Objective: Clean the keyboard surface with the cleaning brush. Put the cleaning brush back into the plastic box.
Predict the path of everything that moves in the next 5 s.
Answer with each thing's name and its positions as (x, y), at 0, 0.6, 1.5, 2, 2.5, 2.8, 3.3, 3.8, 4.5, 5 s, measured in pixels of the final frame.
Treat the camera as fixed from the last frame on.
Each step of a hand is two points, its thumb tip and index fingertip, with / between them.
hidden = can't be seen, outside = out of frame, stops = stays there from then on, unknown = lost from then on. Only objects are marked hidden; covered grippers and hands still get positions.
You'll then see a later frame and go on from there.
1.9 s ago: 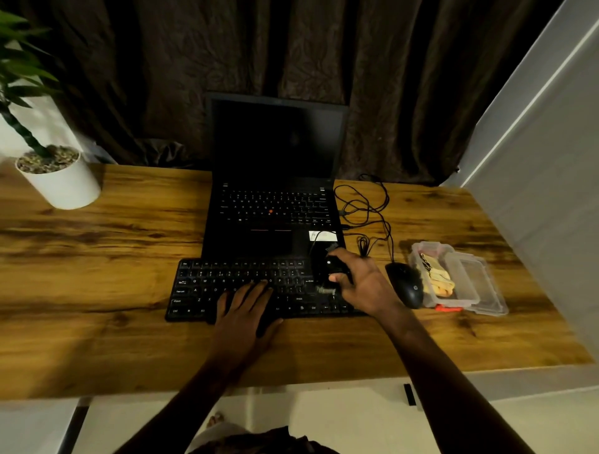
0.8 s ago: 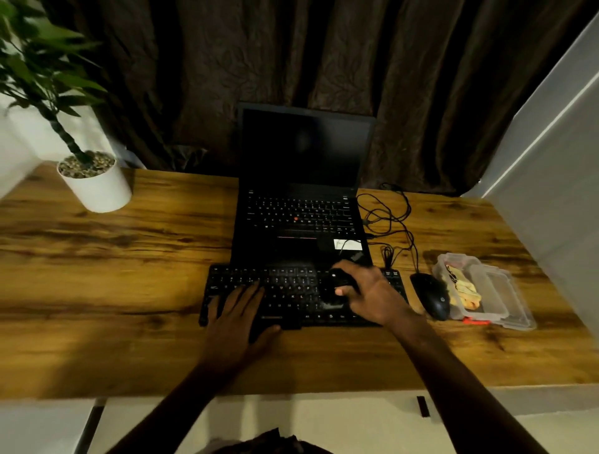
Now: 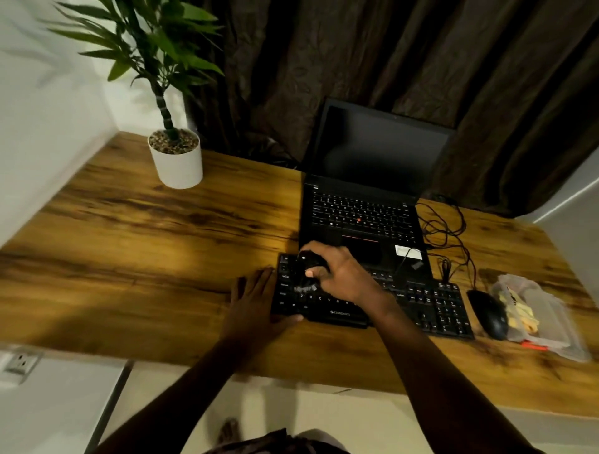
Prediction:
black cleaning brush: (309, 267) (308, 259) (310, 252) (340, 272) (348, 286) (405, 296) (459, 308) (499, 310) (480, 308) (491, 321)
left hand: (301, 315)/(275, 272) (301, 313)/(276, 275) (302, 313)/(278, 274) (303, 312)/(278, 271) (302, 313)/(278, 272) (302, 312)/(277, 271) (309, 304)/(284, 268) (381, 295)/(365, 277) (479, 298)/(468, 293) (491, 312)/(479, 302)
right hand: (310, 270)/(301, 257) (308, 262)/(297, 245) (310, 258)/(309, 235) (335, 273)/(338, 253) (344, 290)/(348, 271) (397, 302)/(404, 283) (450, 308)/(458, 293) (500, 310)/(507, 301) (499, 310)/(477, 303) (504, 314)/(489, 313)

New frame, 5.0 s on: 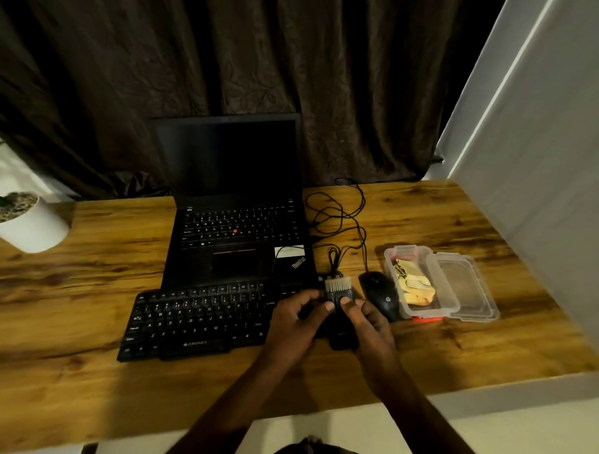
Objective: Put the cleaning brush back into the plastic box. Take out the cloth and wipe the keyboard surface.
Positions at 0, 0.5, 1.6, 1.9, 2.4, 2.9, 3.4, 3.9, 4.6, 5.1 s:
black cleaning brush: (341, 312) (352, 319) (373, 338) stops
yellow cloth: (414, 282) (414, 282) (414, 282) (414, 282) (405, 276) (389, 258) (262, 302) (186, 308) (157, 311) (152, 303)
left hand: (331, 303)/(328, 292) (337, 305)/(337, 295) (337, 313)/(353, 299) (328, 314)/(356, 291) (326, 300)/(345, 286) (341, 282)/(343, 272) (247, 287)/(250, 291) (173, 286)/(181, 291) (121, 298)/(135, 291) (118, 372)/(128, 276)
right hand: (343, 302)/(334, 304) (354, 309)/(349, 307) (367, 333)/(384, 314) (415, 281)/(420, 261) (403, 290)/(405, 263) (402, 258)/(393, 246) (256, 289)/(256, 285) (185, 286)/(181, 293) (153, 294)/(156, 294) (147, 316)/(152, 300)

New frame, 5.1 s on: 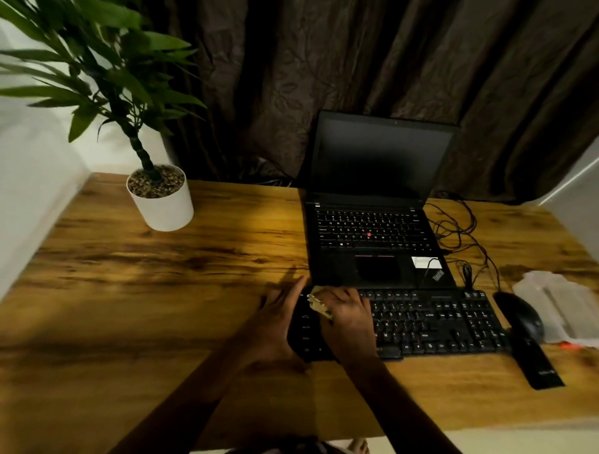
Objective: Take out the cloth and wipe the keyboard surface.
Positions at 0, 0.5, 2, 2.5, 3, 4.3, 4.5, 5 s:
yellow cloth: (319, 302) (303, 304) (309, 304) (326, 301) (317, 301) (369, 301) (387, 300) (402, 301)
left hand: (314, 373)/(304, 273) (319, 361)/(297, 270) (319, 365)/(299, 272) stops
right hand: (322, 316)/(318, 300) (312, 327)/(301, 305) (317, 318)/(307, 292) (334, 313)/(323, 290) (323, 309)/(315, 291) (378, 330)/(368, 304) (394, 329)/(385, 303) (409, 326)/(400, 301)

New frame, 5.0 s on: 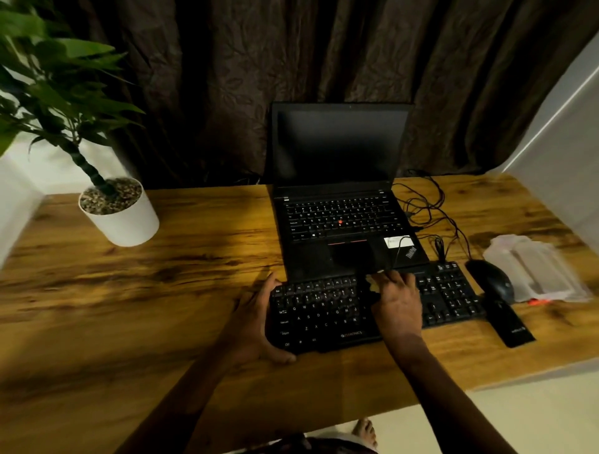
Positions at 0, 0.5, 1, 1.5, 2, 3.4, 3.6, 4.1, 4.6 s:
yellow cloth: (375, 283) (388, 284) (353, 292) (352, 296) (337, 299) (311, 299) (288, 304) (278, 312) (304, 313)
left hand: (297, 360)/(273, 269) (298, 360)/(272, 270) (298, 360)/(273, 269) (296, 360)/(271, 269) (297, 360)/(271, 269) (300, 355)/(271, 270) (299, 348)/(271, 272) (297, 339)/(272, 270) (299, 348)/(272, 271)
right hand: (386, 306)/(375, 283) (379, 290)/(390, 279) (363, 328)/(351, 297) (365, 330)/(353, 298) (348, 327)/(336, 300) (319, 321)/(312, 300) (301, 332)/(291, 306) (284, 331)/(284, 313) (314, 334)/(305, 316)

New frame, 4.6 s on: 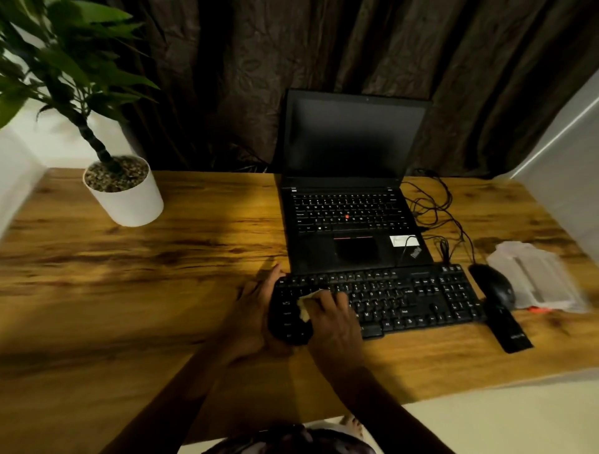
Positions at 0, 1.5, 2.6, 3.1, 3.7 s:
yellow cloth: (307, 305) (372, 298) (414, 300) (395, 308) (391, 306)
left hand: (301, 340)/(278, 261) (299, 353)/(280, 262) stops
right hand: (317, 328)/(308, 309) (382, 325)/(371, 293) (413, 322)/(411, 296) (399, 337)/(392, 306) (399, 336)/(392, 304)

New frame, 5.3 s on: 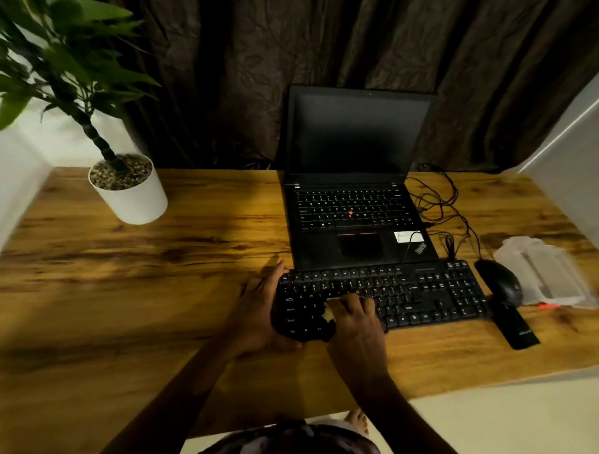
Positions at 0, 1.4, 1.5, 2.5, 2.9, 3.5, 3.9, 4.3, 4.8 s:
yellow cloth: (329, 310) (313, 322) (311, 325) (374, 312) (394, 312) (415, 311) (404, 308) stops
left hand: (304, 348)/(281, 260) (290, 315)/(281, 258) (291, 318)/(280, 258) (303, 348)/(282, 257) stops
right hand: (336, 336)/(331, 313) (328, 350)/(312, 332) (327, 350)/(310, 331) (386, 344)/(372, 311) (399, 342)/(393, 311) (415, 338)/(416, 308) (402, 338)/(405, 305) stops

